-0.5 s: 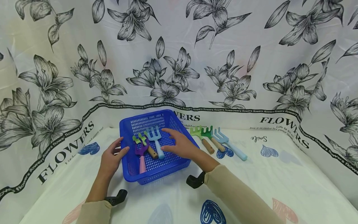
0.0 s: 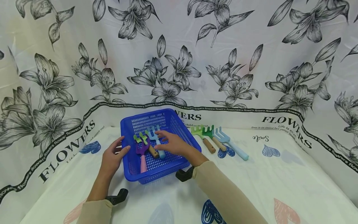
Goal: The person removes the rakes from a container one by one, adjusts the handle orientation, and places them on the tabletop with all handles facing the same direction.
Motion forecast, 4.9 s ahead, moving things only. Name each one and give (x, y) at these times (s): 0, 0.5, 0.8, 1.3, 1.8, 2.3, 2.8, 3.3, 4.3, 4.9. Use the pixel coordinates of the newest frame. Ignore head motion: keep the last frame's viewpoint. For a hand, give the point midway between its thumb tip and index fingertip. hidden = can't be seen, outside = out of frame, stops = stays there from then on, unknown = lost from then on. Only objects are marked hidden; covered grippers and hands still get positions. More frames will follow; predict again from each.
light blue toy rake: (157, 141) (157, 141) (158, 141) (160, 142) (161, 137) (165, 134) (169, 135) (174, 137) (204, 122) (224, 128)
right hand: (150, 141) (150, 155) (151, 158) (151, 159) (156, 144) (164, 133) (172, 132) (181, 131) (219, 124) (239, 130)

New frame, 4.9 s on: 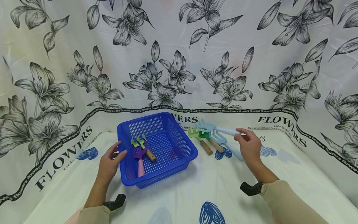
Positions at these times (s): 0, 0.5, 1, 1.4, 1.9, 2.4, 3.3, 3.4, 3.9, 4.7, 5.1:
light blue toy rake: (219, 129) (230, 133) (238, 139) (244, 143) (250, 145) (250, 148) (248, 151) stops
right hand: (234, 131) (245, 137) (254, 141) (260, 146) (267, 149) (268, 155) (261, 159) (260, 157) (243, 146) (206, 138) (190, 137)

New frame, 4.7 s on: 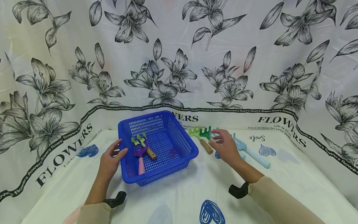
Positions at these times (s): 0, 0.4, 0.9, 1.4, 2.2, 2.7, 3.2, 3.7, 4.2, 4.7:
lime green rake with wooden handle: (145, 147) (145, 147) (145, 147) (145, 147) (145, 147) (146, 146) (148, 146) (152, 145) (164, 141) (171, 135)
right hand: (207, 137) (191, 136) (169, 138) (151, 143) (142, 158) (145, 162) (145, 165) (150, 153) (160, 140) (173, 134)

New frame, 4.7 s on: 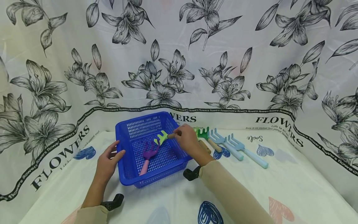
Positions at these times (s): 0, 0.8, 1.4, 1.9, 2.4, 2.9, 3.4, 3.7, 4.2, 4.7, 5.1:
lime green rake with wooden handle: (168, 136) (184, 125) (215, 126) (238, 133) (254, 139) (261, 145) (261, 147) (260, 148) (258, 147) stops
right hand: (171, 135) (194, 125) (227, 128) (251, 136) (267, 143) (274, 149) (274, 156) (274, 157) (265, 146) (251, 138) (236, 135)

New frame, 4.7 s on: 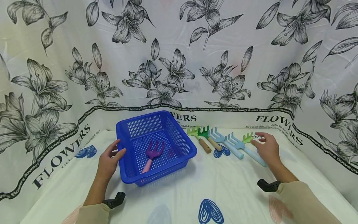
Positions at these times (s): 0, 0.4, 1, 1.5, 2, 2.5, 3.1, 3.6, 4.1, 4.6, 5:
right hand: (251, 137) (237, 133) (215, 134) (200, 135) (186, 137) (173, 139) (154, 144) (140, 152) (133, 163) (136, 167) (138, 166)

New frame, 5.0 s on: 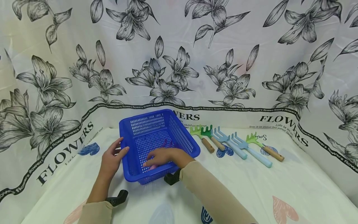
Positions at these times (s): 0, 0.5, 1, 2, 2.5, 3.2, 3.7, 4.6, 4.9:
purple rake with pink handle: (156, 160) (156, 156) (158, 146) (176, 135) (191, 125) (228, 124) (248, 131) (273, 139) (278, 142)
right hand: (141, 164) (144, 155) (157, 150) (183, 128) (205, 120) (244, 124) (265, 132) (294, 141) (300, 144)

